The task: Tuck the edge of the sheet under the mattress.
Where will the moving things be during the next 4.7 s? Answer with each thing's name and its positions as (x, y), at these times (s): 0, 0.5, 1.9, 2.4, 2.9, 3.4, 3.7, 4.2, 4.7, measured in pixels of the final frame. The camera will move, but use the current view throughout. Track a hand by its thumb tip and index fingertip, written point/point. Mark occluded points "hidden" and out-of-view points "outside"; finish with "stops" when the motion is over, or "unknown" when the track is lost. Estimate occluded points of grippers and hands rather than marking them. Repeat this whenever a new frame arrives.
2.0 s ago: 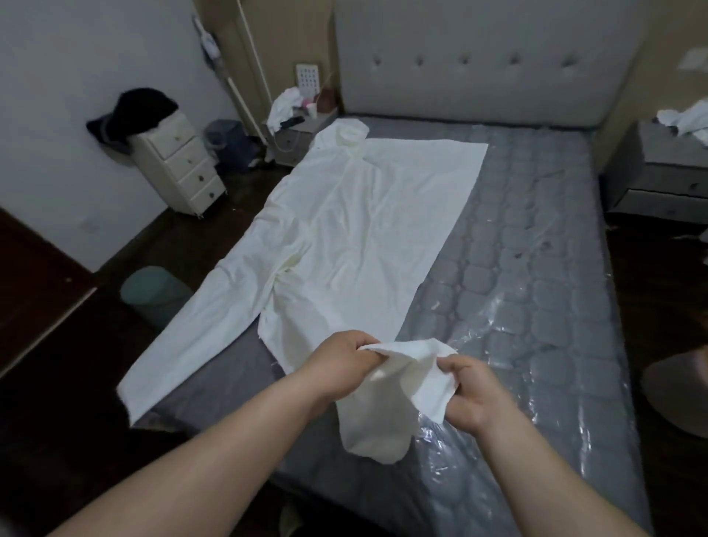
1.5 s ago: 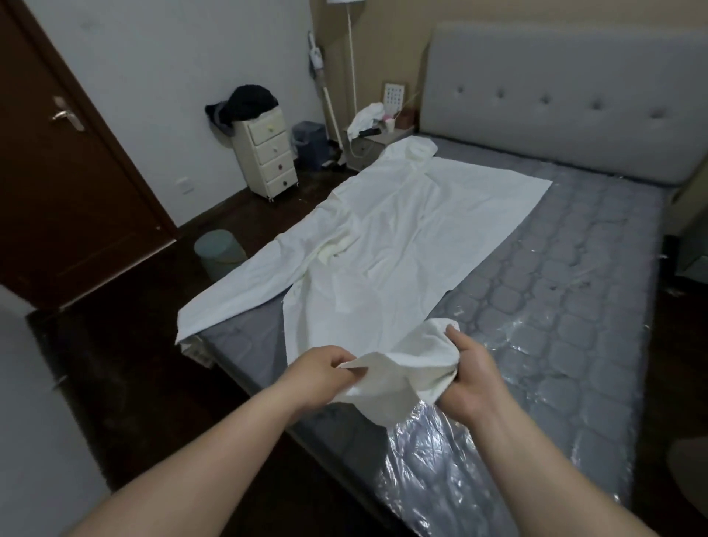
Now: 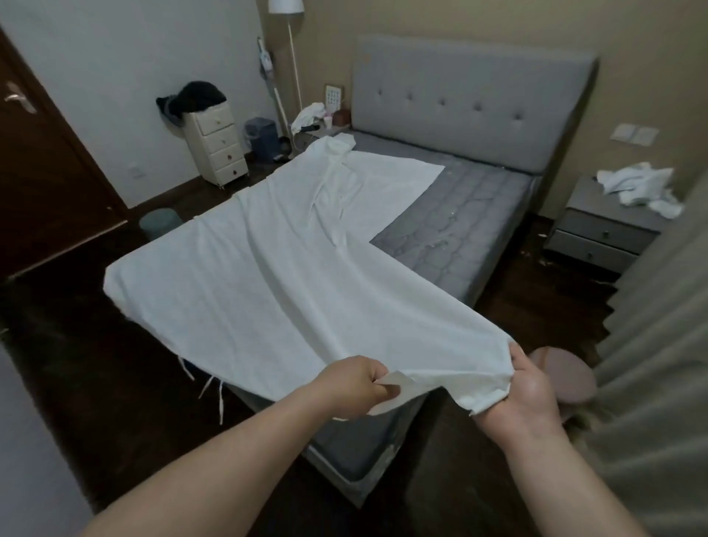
white bed sheet: (304, 266) (331, 297) (404, 320) (370, 312) (391, 263) (449, 227) (448, 220) (390, 207) (379, 184)
left hand: (397, 384)/(376, 396) (436, 430)/(414, 447) (488, 465)/(449, 426) (481, 431)/(449, 383) (482, 437)/(459, 404) (531, 317)/(493, 312) (501, 297)/(502, 304) (501, 258)/(491, 270) (437, 226)/(433, 232)
right hand: (501, 336)/(467, 322) (533, 397)/(502, 377) (493, 525)/outside (470, 386)/(432, 410) (458, 336)/(444, 341) (526, 339)/(530, 357) (517, 302)/(518, 325) (459, 257)/(453, 263) (454, 224)/(455, 231)

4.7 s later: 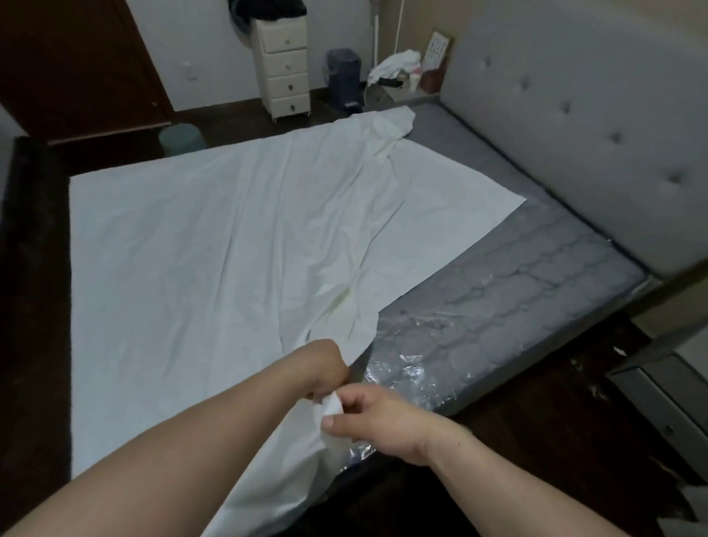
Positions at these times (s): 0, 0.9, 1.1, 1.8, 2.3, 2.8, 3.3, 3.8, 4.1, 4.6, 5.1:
white bed sheet: (254, 260) (372, 246) (363, 267) (355, 328) (402, 371) (461, 387) (441, 367) (418, 374) (376, 377) (356, 390) (366, 396)
left hand: (335, 370)/(335, 370) (468, 441)/(460, 453) (457, 402)/(448, 400) (446, 367)/(430, 359) (491, 403)/(485, 413) (540, 418)/(532, 423) (491, 432)/(484, 430) (392, 464)/(376, 463) (366, 476)/(347, 482) (337, 471)/(347, 472) (341, 477)/(348, 483)
right hand: (318, 422)/(324, 426) (472, 360)/(479, 363) (478, 376)/(479, 380) (421, 330)/(420, 337) (469, 352)/(448, 360) (553, 357)/(561, 350) (516, 410)/(524, 422) (447, 425)/(450, 431) (404, 450)/(400, 443) (379, 449)/(382, 450) (384, 455)/(388, 456)

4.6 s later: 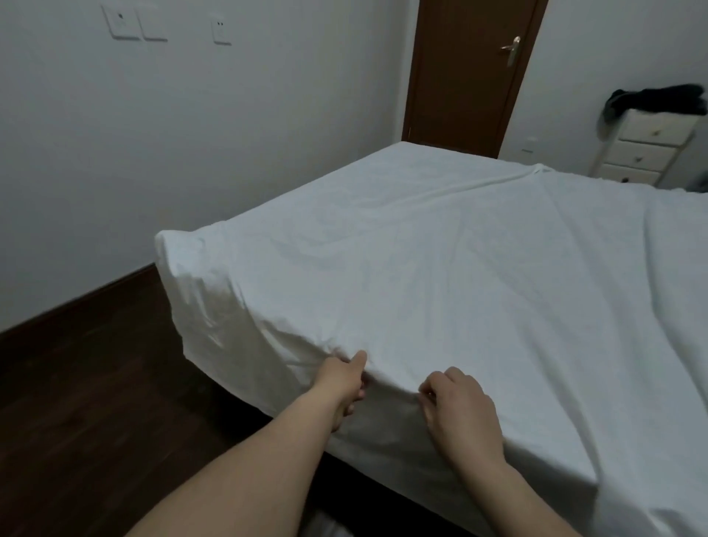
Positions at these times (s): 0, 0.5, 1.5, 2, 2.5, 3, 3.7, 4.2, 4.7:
white bed sheet: (465, 282) (471, 285) (489, 269) (489, 269) outside outside outside outside outside
left hand: (359, 352)/(365, 375) (357, 357)/(355, 370) (656, 492)/(650, 500) outside outside outside unknown
right hand: (422, 394)/(426, 399) (423, 393)/(426, 402) outside outside outside outside unknown

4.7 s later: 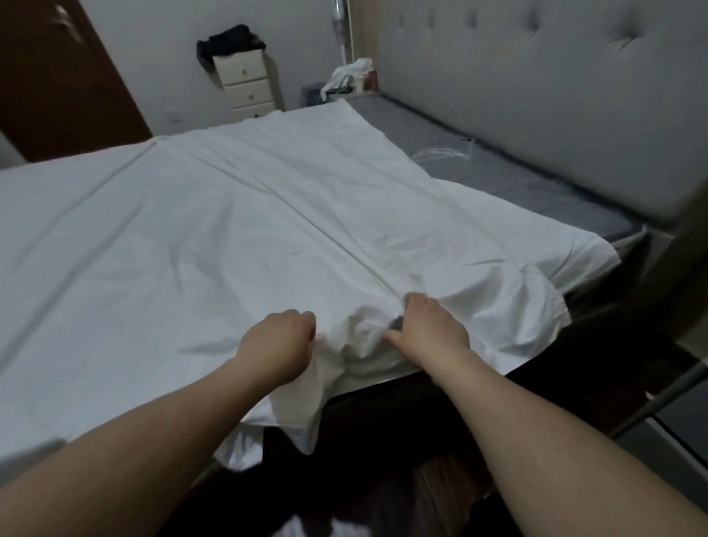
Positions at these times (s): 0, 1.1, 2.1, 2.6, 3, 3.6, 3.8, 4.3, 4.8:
white bed sheet: (227, 244) (194, 258) (246, 247) (329, 213) (363, 199) (380, 191) (394, 187) stops
left hand: (305, 335)/(302, 336) (301, 347)/(301, 349) (398, 349)/(398, 347) (476, 284)/(476, 274) (503, 275)/(492, 265) (510, 265)/(490, 264) (511, 290)/(495, 285) (533, 265)/(525, 255) (508, 265)/(490, 263)
right hand: (384, 327)/(406, 311) (390, 312)/(394, 336) (510, 306)/(511, 331) (558, 283)/(546, 306) (562, 246)/(543, 278) (670, 231)/(649, 242) outside (641, 244)/(635, 269) (614, 252)/(599, 262)

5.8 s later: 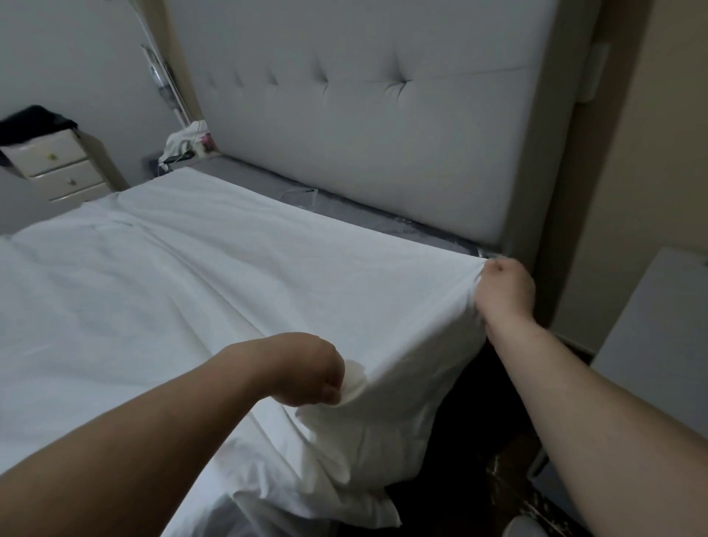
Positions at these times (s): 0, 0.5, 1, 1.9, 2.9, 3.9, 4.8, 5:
white bed sheet: (183, 304) (165, 309) (197, 301) (280, 283) (101, 369) (101, 374) (159, 339) (156, 345)
left hand: (331, 391)/(312, 393) (353, 366)/(346, 337) (362, 368)/(355, 355) (402, 352)/(402, 301) (275, 451)/(254, 462) (270, 444)/(262, 433) (304, 413)/(283, 426) (303, 412)/(280, 426)
right hand: (498, 266)/(484, 272) (376, 275)/(375, 273) (519, 261)/(507, 280) (553, 256)/(567, 276) (375, 352)/(367, 361) (408, 377)/(412, 405) (418, 325)/(406, 336) (407, 313)/(400, 333)

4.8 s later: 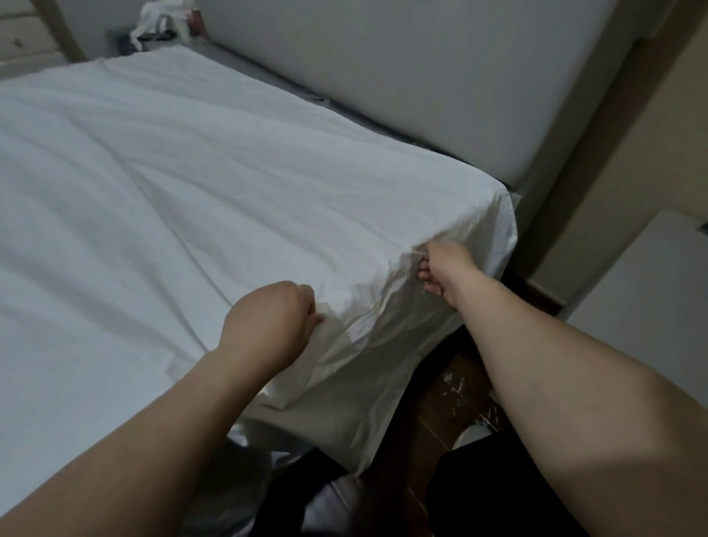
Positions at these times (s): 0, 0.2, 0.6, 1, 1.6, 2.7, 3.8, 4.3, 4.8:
white bed sheet: (171, 216) (168, 221) (186, 215) (182, 217) (181, 216) (255, 189) (286, 195) (265, 203) (98, 247)
left hand: (321, 308)/(299, 317) (320, 307)/(296, 317) (320, 306)/(300, 317) (343, 322)/(320, 330) (324, 322)/(310, 307) (404, 272)/(388, 241) (398, 273)/(421, 223) (401, 266)/(389, 215) (308, 343)/(321, 312)
right hand: (430, 247)/(418, 255) (422, 233)/(413, 252) (429, 247)/(421, 249) (453, 250)/(445, 258) (425, 235)/(414, 257) (491, 219)/(480, 219) (452, 246)/(443, 267) (404, 222)/(400, 210) (314, 245)/(312, 211)

